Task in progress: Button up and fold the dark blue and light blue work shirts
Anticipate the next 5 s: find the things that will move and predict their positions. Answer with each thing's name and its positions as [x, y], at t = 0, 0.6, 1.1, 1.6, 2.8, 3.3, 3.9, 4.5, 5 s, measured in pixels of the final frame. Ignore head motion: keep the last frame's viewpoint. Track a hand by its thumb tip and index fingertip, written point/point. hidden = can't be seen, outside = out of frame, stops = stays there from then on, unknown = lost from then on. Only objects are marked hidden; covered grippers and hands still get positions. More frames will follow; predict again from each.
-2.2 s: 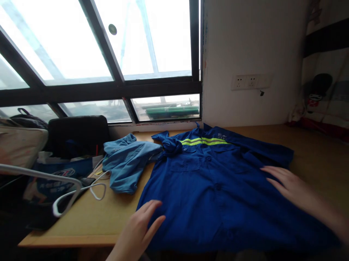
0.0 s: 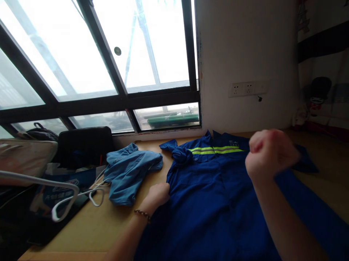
dark blue work shirt: [221, 192] [219, 186] [218, 179] [219, 186] [218, 186] [216, 184] [214, 183] [213, 183] [212, 180]
left hand: [167, 195]/[166, 194] [204, 156]/[198, 151] [172, 145]/[163, 144] [186, 150]/[187, 147] [174, 155]/[172, 153] [160, 147]/[159, 147] [155, 143]/[156, 142] [175, 137]/[177, 136] [173, 132]/[174, 135]
right hand: [257, 137]/[243, 142] [250, 152]/[248, 151] [238, 127]/[244, 115] [197, 175]/[194, 172] [232, 152]/[241, 147] [230, 153]/[235, 154] [221, 152]/[224, 148] [196, 156]/[201, 144] [205, 147]/[202, 145]

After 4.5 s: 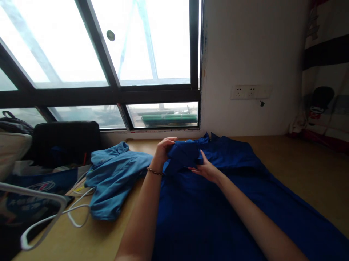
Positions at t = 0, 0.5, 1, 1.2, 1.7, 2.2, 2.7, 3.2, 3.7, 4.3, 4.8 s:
dark blue work shirt: [215, 197] [215, 196] [217, 195] [218, 196] [218, 193] [215, 192] [213, 190] [212, 191] [212, 191] stops
left hand: [172, 141]/[175, 140] [171, 134]/[172, 138] [171, 160]/[172, 150] [176, 157]/[172, 151] [164, 146]/[162, 139] [167, 148]/[165, 140] [172, 139]/[171, 141] [175, 143]/[173, 142] [176, 144]/[170, 140] [192, 156]/[190, 150] [180, 153]/[171, 149]
right hand: [195, 163]/[201, 149] [207, 155]/[203, 151] [251, 148]/[250, 148] [246, 155]/[246, 153] [249, 141]/[245, 134] unknown

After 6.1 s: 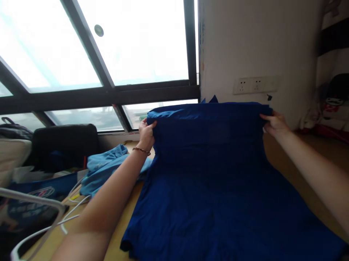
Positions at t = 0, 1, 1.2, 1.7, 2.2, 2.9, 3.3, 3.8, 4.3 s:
dark blue work shirt: [213, 178] [223, 212] [223, 213] [219, 218] [221, 216] [220, 236] [223, 224] [220, 224] [220, 219]
left hand: [158, 121]/[151, 116] [143, 203]/[145, 187] [135, 228]/[141, 211] [143, 230]/[153, 210] [127, 247]/[148, 238] outside [191, 259]/[180, 233] [205, 253]/[206, 234] outside/[181, 223]
right hand: [258, 115]/[262, 109] [299, 200]/[294, 177] [313, 230]/[302, 210] [312, 237]/[283, 199] outside/[300, 233] outside/[258, 257] [246, 241]/[259, 240] outside/[223, 227] outside/[243, 221]

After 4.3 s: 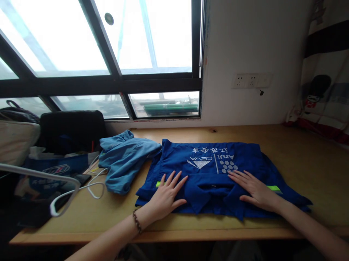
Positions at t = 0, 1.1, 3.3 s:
dark blue work shirt: [215, 176] [235, 182] [275, 164]
left hand: [185, 202]/[188, 178] [175, 170]/[175, 163] [143, 158]/[136, 150]
right hand: [241, 200]/[231, 178] [278, 224]/[263, 201] [260, 144]/[259, 145]

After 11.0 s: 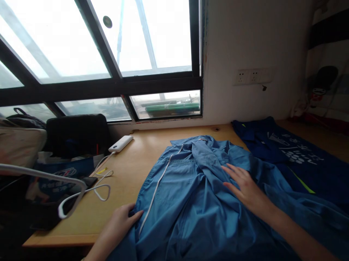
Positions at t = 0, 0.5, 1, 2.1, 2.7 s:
light blue work shirt: [204, 194] [199, 193] [228, 191] [226, 191] [224, 190]
left hand: [142, 208]/[139, 210] [114, 195]/[108, 198] [233, 249]/[230, 222] [167, 150]/[166, 148] [201, 157]/[203, 151]
right hand: [227, 183]/[223, 170] [213, 155]/[213, 150] [215, 156]/[215, 151] [213, 152]/[213, 148] [224, 160]/[227, 156]

